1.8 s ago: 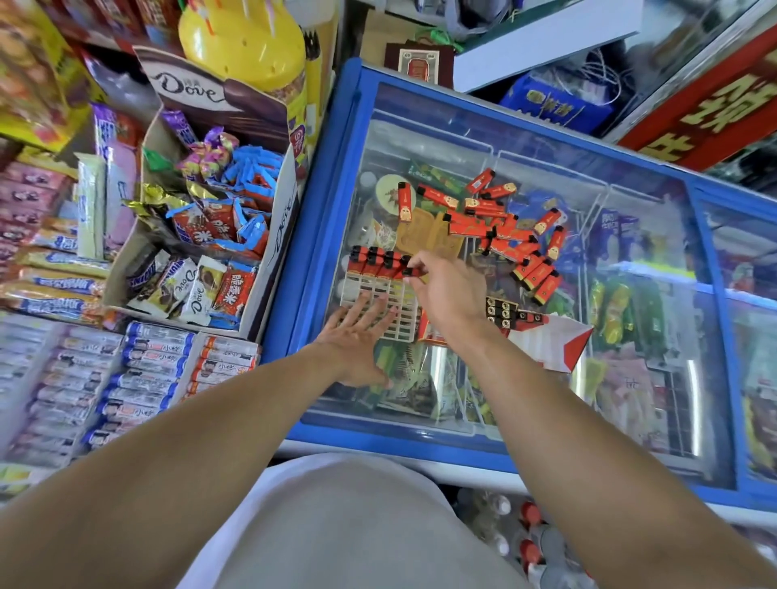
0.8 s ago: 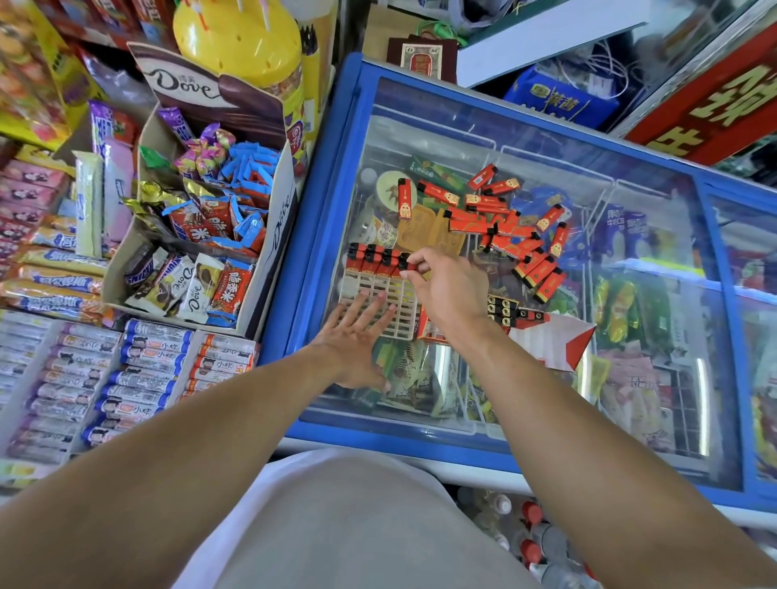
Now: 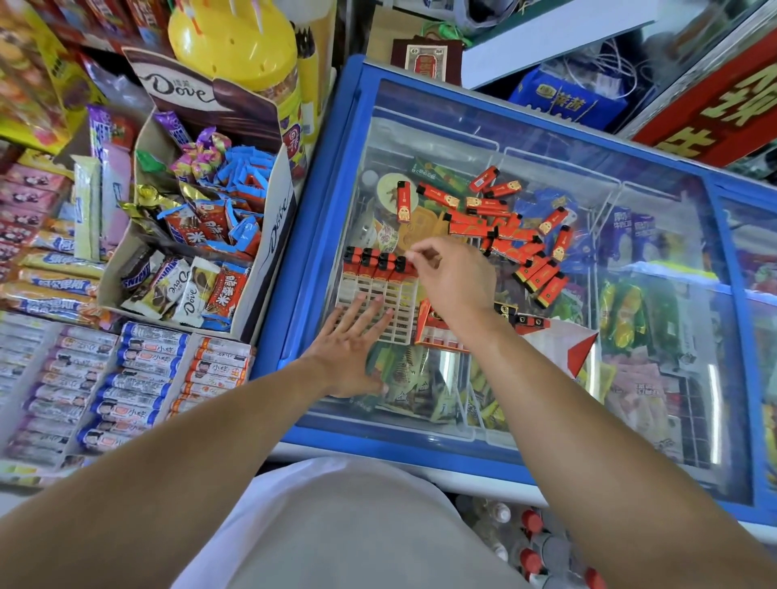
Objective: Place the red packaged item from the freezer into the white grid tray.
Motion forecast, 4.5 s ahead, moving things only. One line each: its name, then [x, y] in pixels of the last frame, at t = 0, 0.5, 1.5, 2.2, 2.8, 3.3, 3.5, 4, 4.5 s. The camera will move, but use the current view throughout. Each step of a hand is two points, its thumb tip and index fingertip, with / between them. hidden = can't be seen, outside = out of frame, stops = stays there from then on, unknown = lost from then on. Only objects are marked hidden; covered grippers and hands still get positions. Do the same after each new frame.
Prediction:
red lighter with black top: [403, 200] [398, 196] [426, 275] [420, 276] stops
red lighter with gold top: [466, 230] [466, 230] [466, 230] [466, 230] [466, 230] [464, 227] [463, 226] [474, 261] [449, 336]
left hand: [388, 384]/[388, 306] [385, 370]/[366, 297] [380, 374]/[369, 295] [376, 386]/[368, 298] [375, 387]/[367, 297] [374, 391]/[365, 298] [374, 392]/[365, 299] [376, 386]/[368, 298] [409, 386]/[409, 307]
right hand: [410, 251]/[410, 250] [394, 206]/[407, 211] [425, 274]/[434, 263] [419, 283]/[427, 269] [419, 270]/[425, 263] [481, 242]/[468, 216] [483, 241]/[474, 223] [492, 263]/[481, 251] [444, 339]/[454, 326]

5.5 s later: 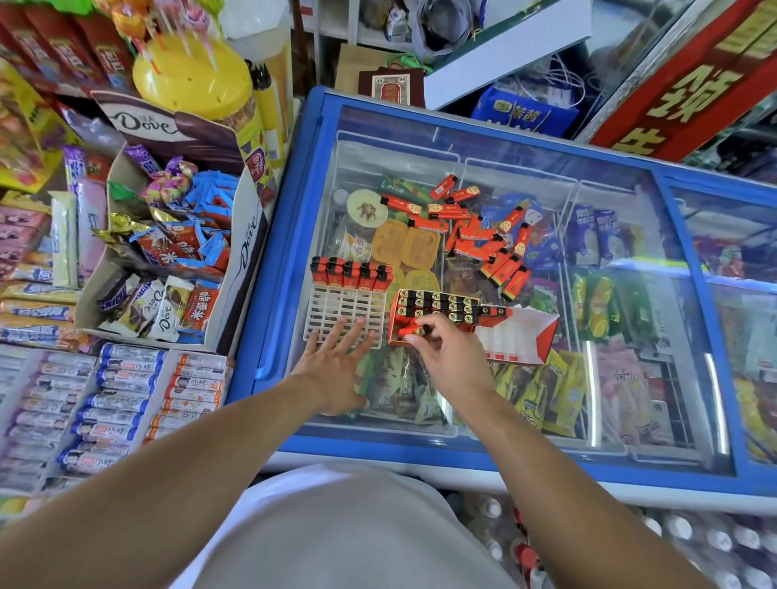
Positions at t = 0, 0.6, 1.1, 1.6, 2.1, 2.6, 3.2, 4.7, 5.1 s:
red lighter with gold top: [471, 251] [471, 251] [471, 251] [471, 248] [461, 313] [431, 326] [429, 331] [423, 320] [423, 320]
red lighter with black top: [506, 271] [506, 271] [506, 271] [506, 271] [506, 271] [506, 271] [506, 271] [524, 317] [521, 317]
left hand: [367, 400]/[372, 327] [371, 409]/[371, 329] [394, 369]/[392, 301] [400, 379]/[410, 304] [404, 383]/[412, 305] [403, 381]/[412, 303] [403, 384]/[413, 302] [453, 390]/[495, 353] [437, 391]/[480, 356]
right hand: [409, 334]/[417, 318] [411, 324]/[415, 319] [457, 272]/[451, 262] [477, 265]/[475, 243] [452, 320]/[455, 301] [425, 332]/[425, 317] [422, 334]/[424, 334] [530, 320]/[534, 307] [522, 319]/[524, 307]

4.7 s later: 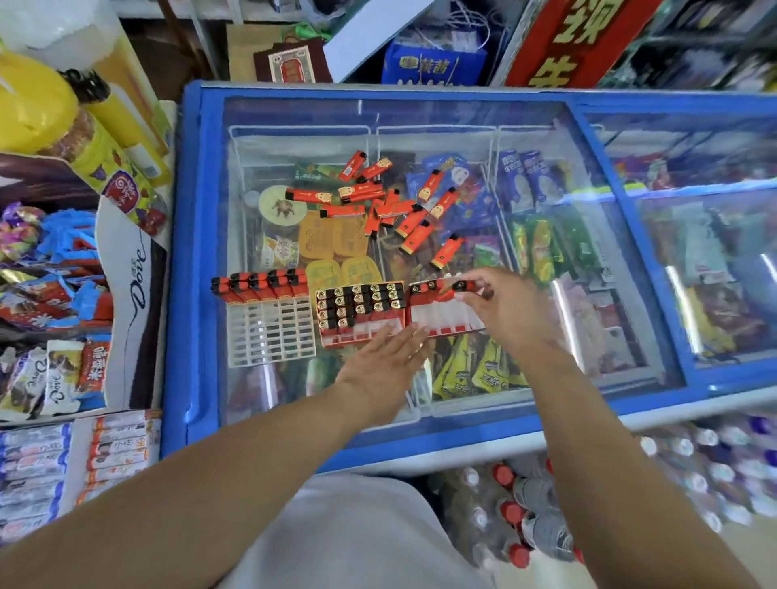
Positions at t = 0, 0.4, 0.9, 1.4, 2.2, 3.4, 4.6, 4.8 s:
red lighter with black top: [447, 251] [447, 251] [447, 251] [447, 251] [446, 250] [411, 305] [404, 300] [404, 300]
red lighter with black top: [418, 237] [418, 237] [418, 237] [418, 237] [418, 237] [418, 237] [424, 221] [430, 274]
left hand: [397, 381]/[431, 332] [383, 384]/[419, 337] [387, 387]/[416, 333] [380, 390]/[407, 335] [381, 394]/[407, 337] [380, 408]/[402, 355] [348, 405]/[353, 360] [358, 404]/[369, 356]
right hand: [456, 292]/[459, 277] [451, 291]/[452, 277] [452, 290]/[448, 277] [442, 292]/[439, 279] [443, 237]/[464, 226] [409, 311]/[410, 296] [420, 219]/[430, 200] [434, 271]/[435, 258]

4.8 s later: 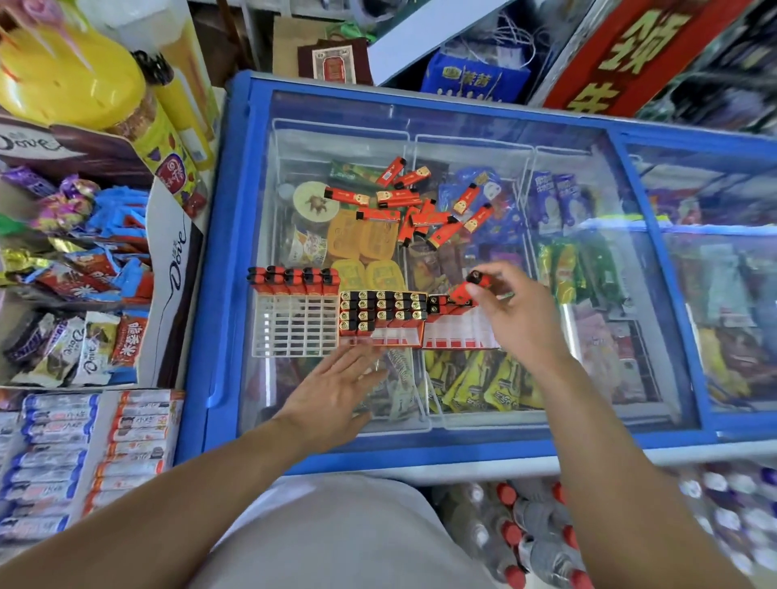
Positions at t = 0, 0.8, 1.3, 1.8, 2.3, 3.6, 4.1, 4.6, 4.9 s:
red lighter with black top: [467, 289] [456, 312] [450, 309] stops
red lighter with gold top: [444, 233] [444, 233] [444, 233] [430, 218] [399, 217] [387, 320] [395, 327] hidden hidden
left hand: [379, 409]/[393, 362] [404, 407]/[429, 350] [409, 404]/[429, 354] [314, 351]/[293, 306] [318, 368]/[286, 311] [339, 391]/[354, 316] [342, 389]/[350, 317] [377, 375]/[386, 307] [375, 375]/[383, 303]
right hand: [472, 286]/[473, 274] [457, 323]/[457, 310] [467, 290]/[466, 287] [442, 231]/[438, 198] [394, 228]/[406, 213] [386, 327]/[389, 310] [395, 336]/[398, 320] [449, 239]/[455, 233] [434, 237]/[454, 241]

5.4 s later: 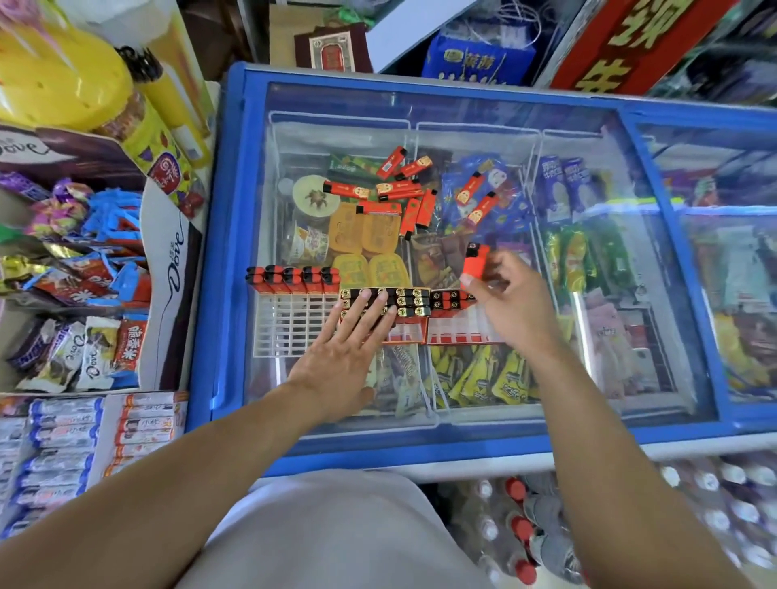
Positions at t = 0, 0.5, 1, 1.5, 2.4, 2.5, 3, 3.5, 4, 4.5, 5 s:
red lighter with black top: [475, 264] [482, 304] [478, 302] [475, 301] hidden hidden hidden hidden [471, 302] stops
red lighter with gold top: [409, 216] [409, 216] [409, 216] [409, 216] [407, 218] [413, 217] [423, 314] [419, 333] [406, 322] stops
left hand: [378, 379]/[386, 305] [376, 384]/[386, 305] [374, 383]/[386, 305] [380, 372]/[381, 299] [324, 381]/[296, 313] [325, 381]/[296, 313] [333, 379]/[319, 311] [348, 398]/[358, 343] [355, 374]/[364, 311] [368, 379]/[378, 307] [380, 365]/[384, 292]
right hand: [464, 278]/[471, 269] [472, 314]/[478, 299] [477, 317]/[474, 301] [479, 297]/[477, 294] [404, 234]/[419, 237] [410, 232]/[423, 242] [410, 315]/[423, 303] [413, 326]/[416, 324] [399, 331]/[408, 320] [401, 325]/[412, 306] [424, 220]/[435, 206]

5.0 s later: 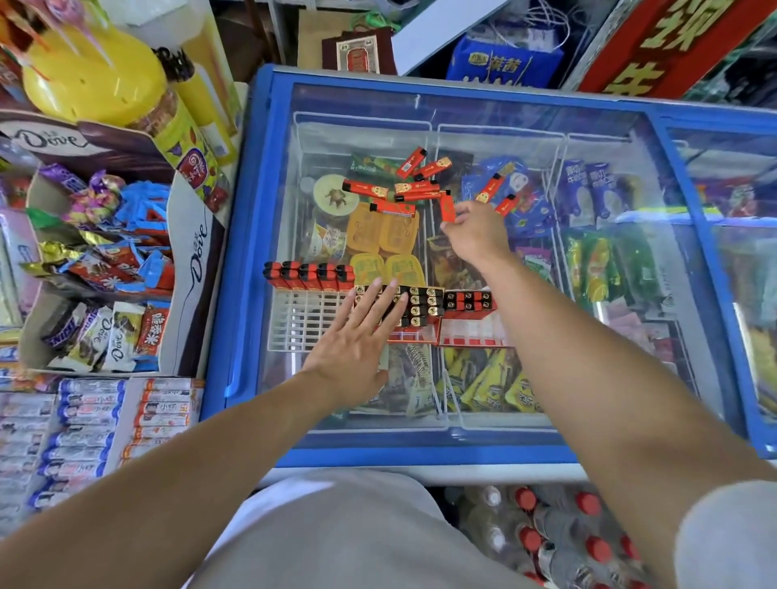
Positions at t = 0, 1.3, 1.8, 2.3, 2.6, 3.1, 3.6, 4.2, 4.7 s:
red lighter with gold top: [447, 209] [443, 320] [444, 321] [433, 323] [433, 323] [433, 323] [433, 323] hidden hidden
red lighter with gold top: [392, 208] [392, 208] [392, 208] [392, 208] [386, 208] [388, 221] [418, 265] [367, 332] [369, 328]
left hand: [391, 363]/[399, 291] [394, 381]/[402, 293] [393, 379]/[403, 294] [357, 365]/[356, 307] [346, 369]/[350, 309] [347, 369]/[351, 310] [352, 377]/[341, 310] [325, 396]/[318, 331] [321, 412]/[317, 338]
right hand: [442, 221]/[454, 207] [438, 333]/[440, 316] [438, 330]/[437, 320] [420, 249]/[418, 239] [385, 217]/[385, 198] [386, 231]/[399, 221] [408, 268]/[404, 254] [358, 342]/[365, 326] [365, 338]/[366, 322]

